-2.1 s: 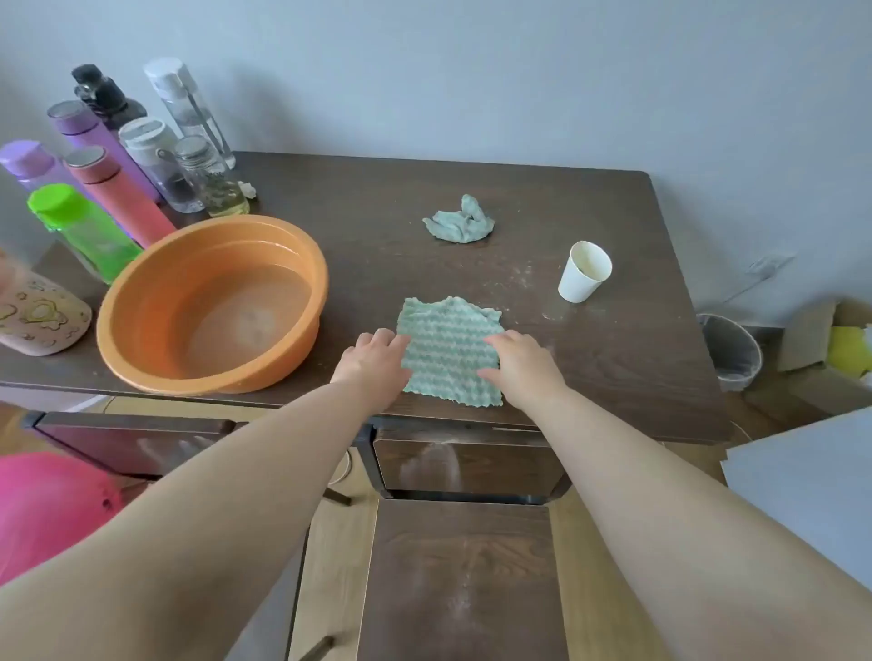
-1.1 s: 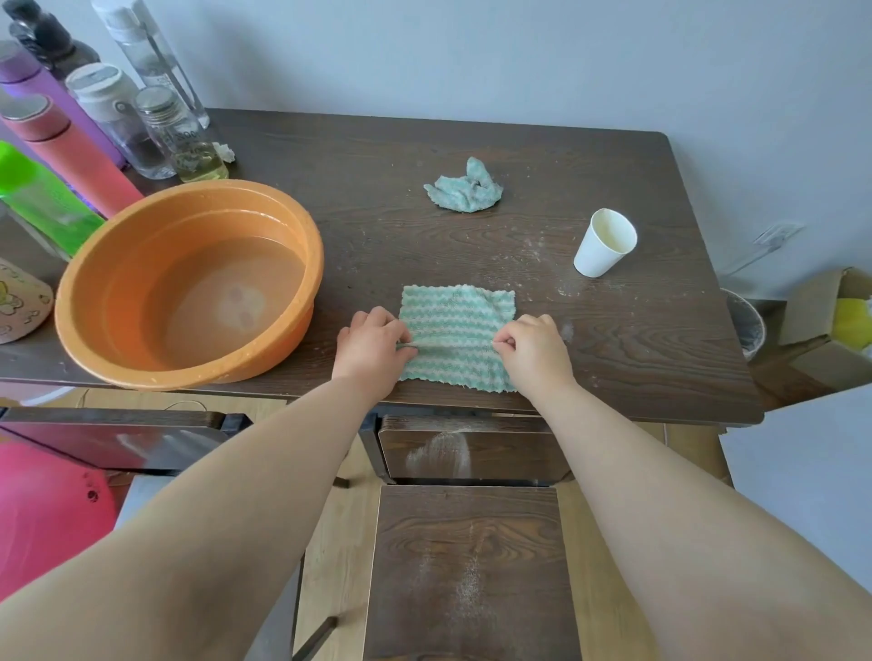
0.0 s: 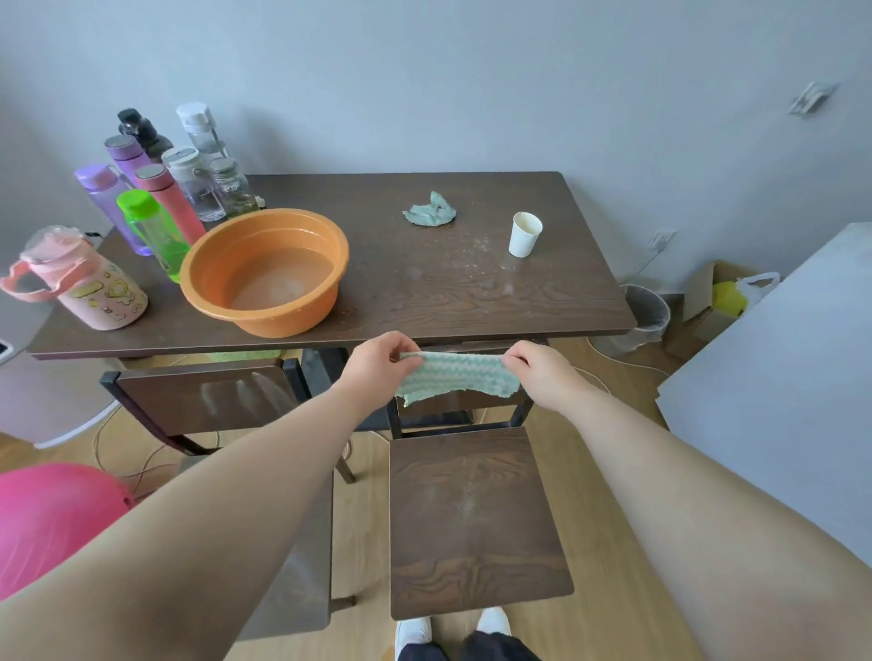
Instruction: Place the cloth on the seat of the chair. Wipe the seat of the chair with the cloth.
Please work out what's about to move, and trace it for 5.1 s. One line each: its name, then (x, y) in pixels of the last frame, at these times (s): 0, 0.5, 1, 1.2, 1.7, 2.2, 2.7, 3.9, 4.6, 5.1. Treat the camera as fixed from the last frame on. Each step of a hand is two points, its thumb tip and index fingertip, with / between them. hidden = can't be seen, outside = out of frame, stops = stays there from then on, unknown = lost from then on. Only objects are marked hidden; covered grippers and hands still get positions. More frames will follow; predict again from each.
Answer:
green and white zigzag cloth: (459, 375) (484, 463) (495, 531) (491, 552) (478, 542) (469, 516) (469, 514) (466, 516) (470, 515) (458, 512)
left hand: (419, 355)/(419, 357) (440, 452)/(446, 451) (456, 525)/(456, 525) (452, 546)/(453, 546) (447, 537)/(448, 536) (436, 494)/(434, 494) (438, 501)/(428, 477) (432, 518)/(412, 492) (429, 521)/(409, 495) (422, 526)/(402, 499)
right hand: (508, 354)/(505, 366) (526, 436)/(520, 439) (531, 503)/(528, 507) (525, 523)/(522, 528) (509, 527)/(506, 529) (496, 489)/(492, 491) (489, 495)/(496, 478) (493, 504)/(503, 510) (489, 511)/(492, 497) (453, 517)/(460, 501)

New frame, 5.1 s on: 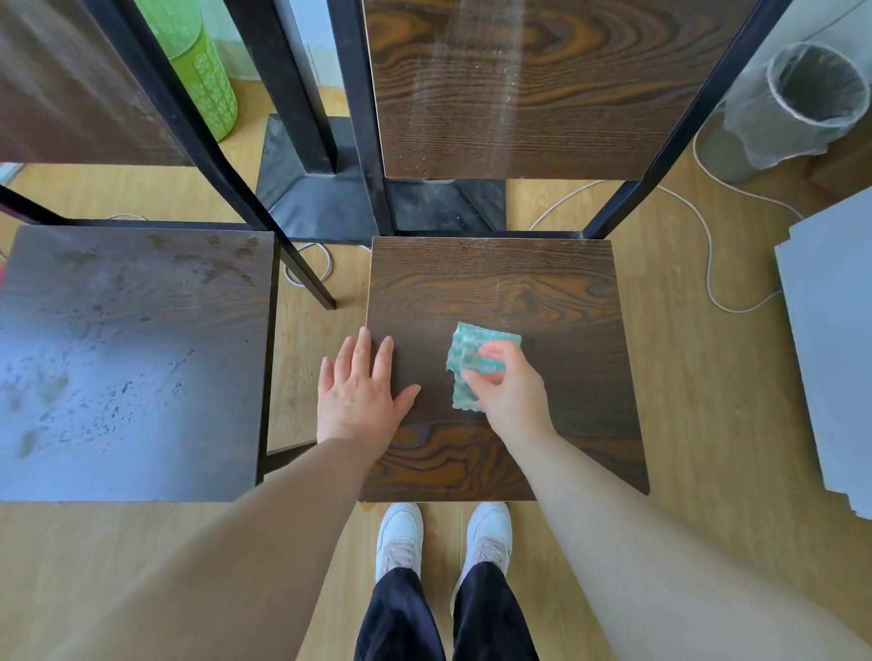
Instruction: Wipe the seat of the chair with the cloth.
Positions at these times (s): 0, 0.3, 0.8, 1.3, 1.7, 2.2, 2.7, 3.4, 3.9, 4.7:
green and white zigzag cloth: (478, 363) (481, 366) (477, 362) (477, 355) (524, 334) (596, 267) (544, 260) (386, 259) (372, 325) (432, 344)
left hand: (413, 378)/(384, 332) (416, 375)/(385, 329) (413, 370)/(382, 325) (411, 357)/(381, 313) (415, 342)/(380, 301) (422, 324)/(388, 286) (403, 319)/(368, 283) (352, 331)/(322, 296) (346, 345)/(316, 308) (357, 349)/(323, 313)
right hand: (469, 369)/(484, 346) (489, 363)/(502, 344) (471, 371)/(495, 341) (480, 360)/(490, 336) (532, 325)/(540, 309) (608, 257)/(612, 247) (556, 259)/(562, 243) (391, 245)/(393, 244) (372, 324)/(369, 335) (433, 334)/(436, 339)

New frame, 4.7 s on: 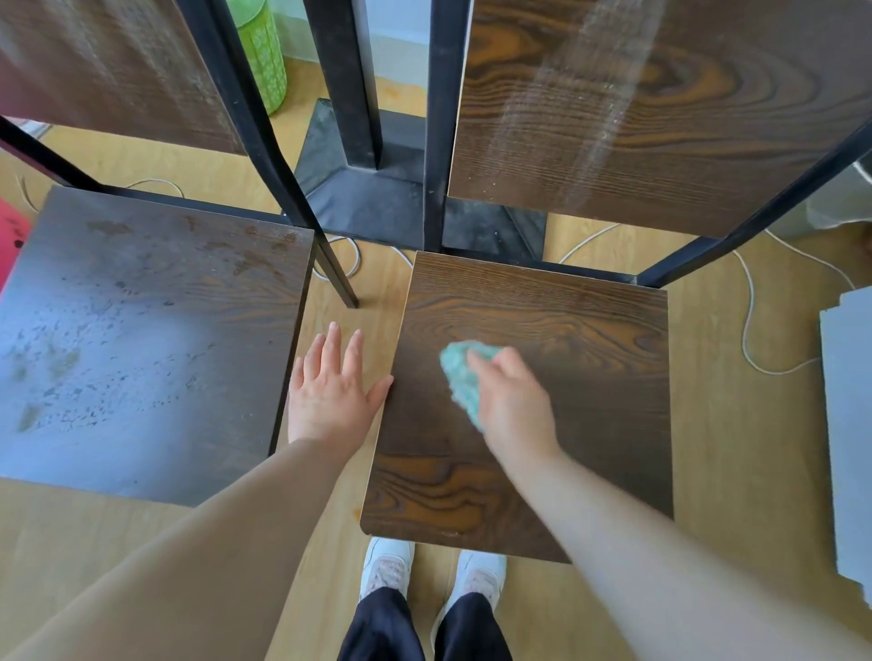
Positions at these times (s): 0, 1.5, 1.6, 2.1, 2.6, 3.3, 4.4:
green and white zigzag cloth: (466, 377) (421, 373) (418, 408) (421, 501) (522, 288) (492, 272) (440, 480)
left hand: (387, 371)/(354, 326) (392, 368)/(360, 322) (396, 371)/(362, 323) (407, 389)/(375, 339) (415, 371)/(384, 325) (417, 353)/(387, 309) (423, 377)/(396, 328)
right hand: (469, 368)/(471, 373) (408, 376)/(420, 398) (423, 412)/(405, 401) (423, 507)/(416, 487) (517, 277)/(526, 264) (485, 269)/(497, 266) (446, 502)/(450, 491)

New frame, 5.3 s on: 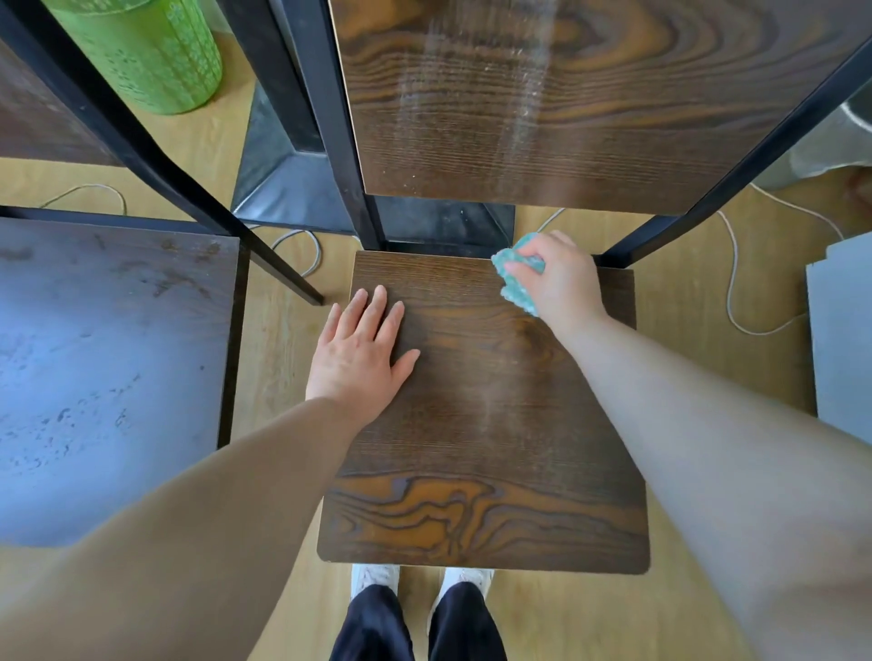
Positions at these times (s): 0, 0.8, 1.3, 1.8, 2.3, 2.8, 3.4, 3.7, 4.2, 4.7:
green and white zigzag cloth: (516, 273) (493, 352) (449, 475) (478, 433) (557, 270) (538, 336) (476, 508) (480, 522) (592, 291) (586, 310)
left hand: (414, 344)/(394, 297) (413, 349)/(393, 300) (412, 358)/(397, 312) (427, 372)/(397, 315) stops
right hand: (513, 257)/(523, 254) (492, 356)/(495, 347) (457, 481)/(453, 481) (475, 437)/(482, 439) (553, 264)/(560, 256) (539, 341)/(541, 330) (485, 520)/(482, 518) (480, 526)/(479, 518) (594, 276)/(600, 263) (587, 302)/(589, 284)

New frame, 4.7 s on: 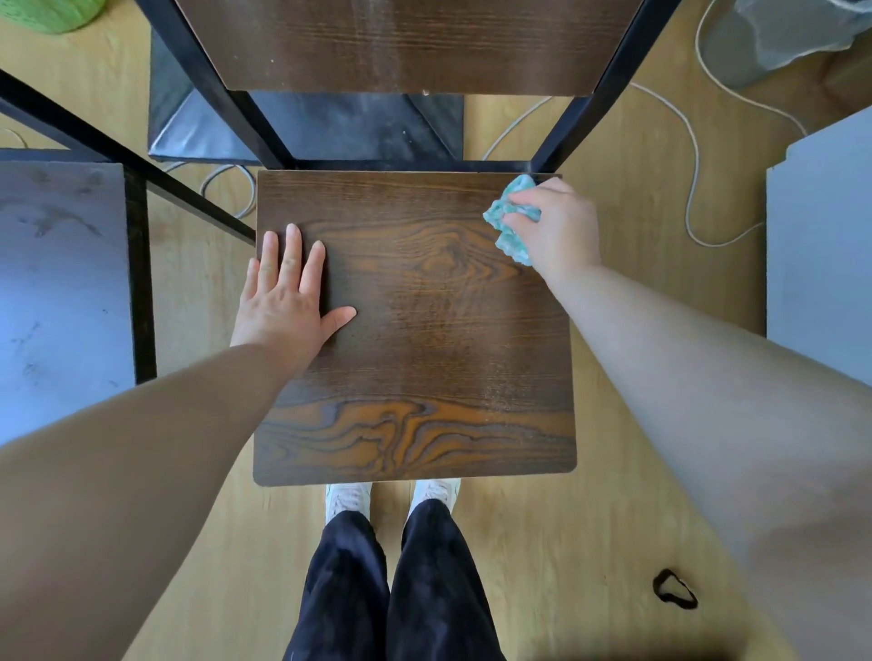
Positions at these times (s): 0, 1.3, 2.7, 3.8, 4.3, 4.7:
green and white zigzag cloth: (512, 219) (535, 264) (478, 441) (551, 255) (555, 400) (549, 448)
left hand: (351, 302)/(309, 239) (411, 317)/(396, 243) (409, 354)/(397, 286) (410, 353)/(404, 285) (407, 375)/(399, 309) (391, 400)/(384, 336)
right hand: (511, 209)/(514, 190) (534, 265)/(534, 252) (492, 452)/(481, 440) (561, 268)/(549, 261) (567, 417)/(554, 403) (556, 452)/(548, 435)

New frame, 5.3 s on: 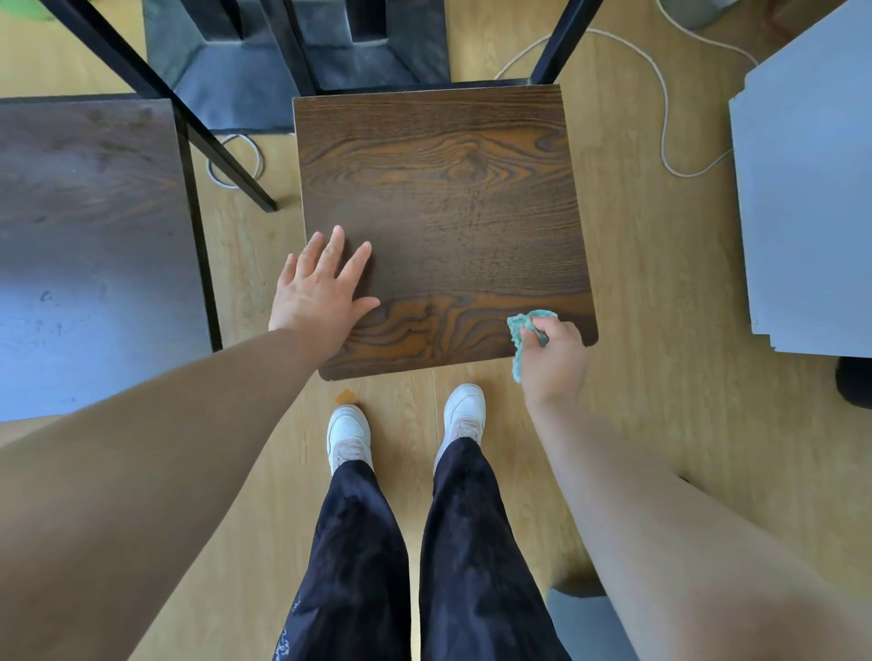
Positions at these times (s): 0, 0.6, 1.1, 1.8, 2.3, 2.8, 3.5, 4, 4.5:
green and white zigzag cloth: (527, 338) (430, 342) (351, 346) (390, 335) (538, 272) (445, 311) (352, 351) (559, 215) (447, 193)
left hand: (372, 292)/(360, 237) (322, 296)/(313, 245) (298, 295)/(289, 243) (301, 285)/(292, 232) (344, 269)/(336, 221) (338, 268)/(333, 220) (328, 274)/(320, 227) (355, 257)/(342, 211) (341, 248)/(324, 201)
right hand: (531, 330)/(532, 322) (432, 336)/(435, 329) (351, 350)/(352, 339) (394, 334)/(393, 322) (542, 259)/(546, 253) (448, 311)/(444, 298) (364, 355)/(354, 347) (568, 200)/(572, 194) (450, 175)/(455, 170)

